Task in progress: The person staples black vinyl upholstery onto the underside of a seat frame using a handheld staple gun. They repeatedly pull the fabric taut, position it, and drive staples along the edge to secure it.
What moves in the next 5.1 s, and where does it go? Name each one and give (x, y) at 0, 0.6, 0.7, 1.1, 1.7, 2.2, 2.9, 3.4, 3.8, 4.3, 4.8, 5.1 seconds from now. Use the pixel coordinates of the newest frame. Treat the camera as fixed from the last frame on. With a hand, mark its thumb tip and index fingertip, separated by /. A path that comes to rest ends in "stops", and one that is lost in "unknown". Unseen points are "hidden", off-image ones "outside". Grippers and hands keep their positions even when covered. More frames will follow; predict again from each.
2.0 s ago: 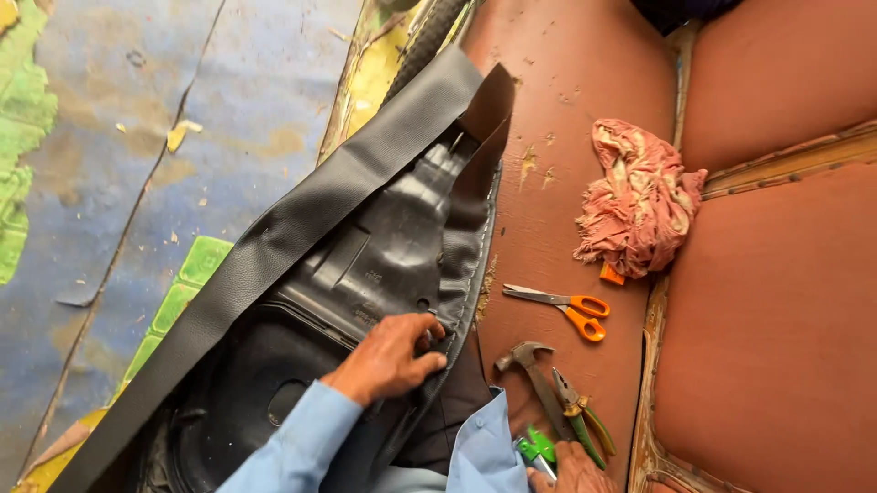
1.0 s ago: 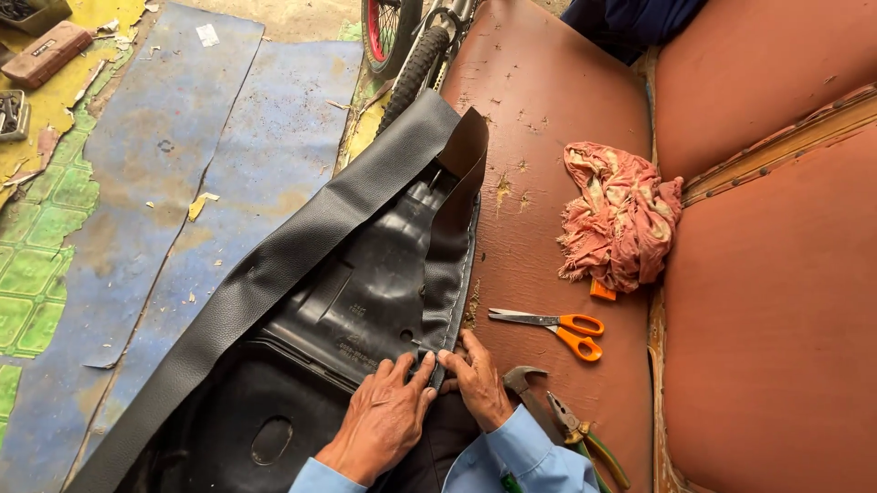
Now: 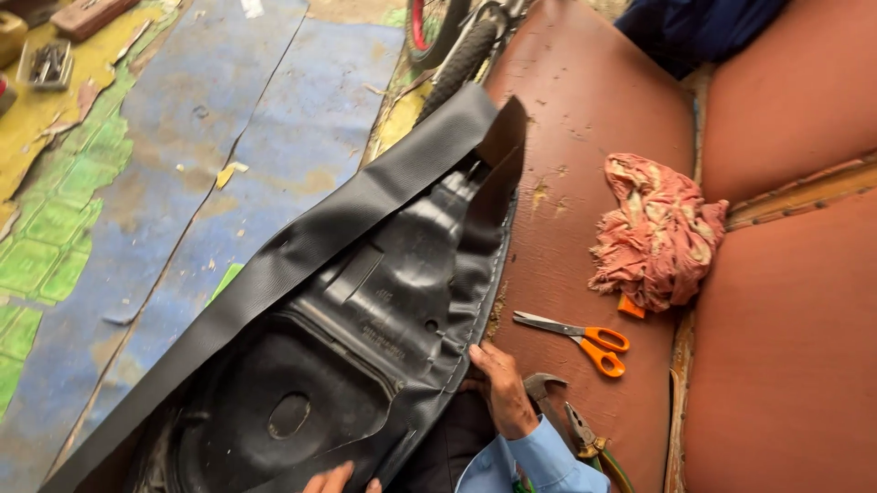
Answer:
seat frame with black vinyl cover: (343, 322) (325, 328) (320, 329) (319, 330) (324, 331) (325, 328) (325, 325) (334, 325) (327, 326) (341, 325) (355, 325) (360, 327)
green and silver stapler: (522, 485) (522, 485) (522, 485) (522, 485) (522, 485) (522, 485) (522, 485) (522, 485) (522, 485) (530, 481) (452, 402) (427, 383)
left hand: (371, 472)/(360, 464) (383, 452)/(365, 416) (392, 430)/(375, 397) (393, 402)/(404, 379) (404, 416)/(424, 404) (402, 415)/(411, 408) (401, 415)/(415, 407) (404, 420)/(403, 415) (407, 413)/(398, 412) (418, 408)/(411, 409) (430, 406)/(425, 405) (439, 405)/(430, 409)
right hand: (473, 348)/(451, 345) (463, 358)/(465, 354) (459, 362)/(476, 348) (432, 417)/(425, 404) (427, 434)/(419, 418) (427, 433)/(422, 419) (425, 429)/(420, 417) (464, 430)/(453, 409) outside outside (507, 452)/(513, 453) (477, 428)/(496, 428)

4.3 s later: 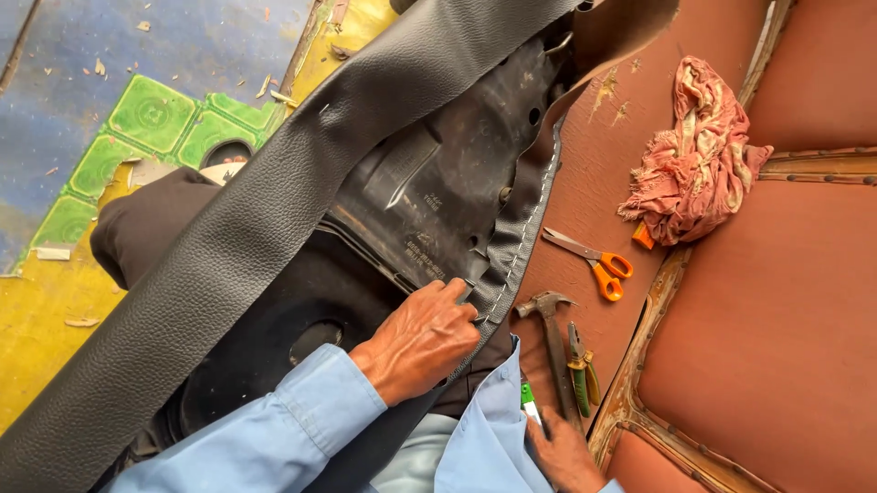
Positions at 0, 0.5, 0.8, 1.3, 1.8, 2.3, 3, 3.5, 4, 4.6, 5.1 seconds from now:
seat frame with black vinyl cover: (367, 230) (379, 231) (384, 233) (390, 239) (388, 239) (398, 239) (406, 240) (383, 232) (383, 235) (389, 237) (390, 235)
green and silver stapler: (530, 407) (533, 368) (515, 349) (511, 339) (521, 341) (514, 335) (516, 340) (522, 358) (520, 360) (517, 348) (510, 339)
left hand: (455, 343)/(445, 342) (464, 340)/(458, 338) (473, 340)/(462, 342) (480, 334)/(471, 339) (514, 319)/(499, 313) (500, 318)/(501, 316) (502, 321)/(504, 303) (512, 302)/(499, 297) (518, 341)/(495, 326) (507, 332)/(500, 328) (495, 325)/(497, 324)
right hand: (529, 419)/(537, 422) (551, 405)/(549, 401) (528, 381)/(541, 378) (532, 373)/(538, 362) (530, 366)/(553, 366) (523, 363)/(536, 350) (525, 363)/(524, 353) (536, 389)/(537, 358) (533, 380)/(542, 362) (533, 376)/(555, 372) (526, 370)/(542, 356)

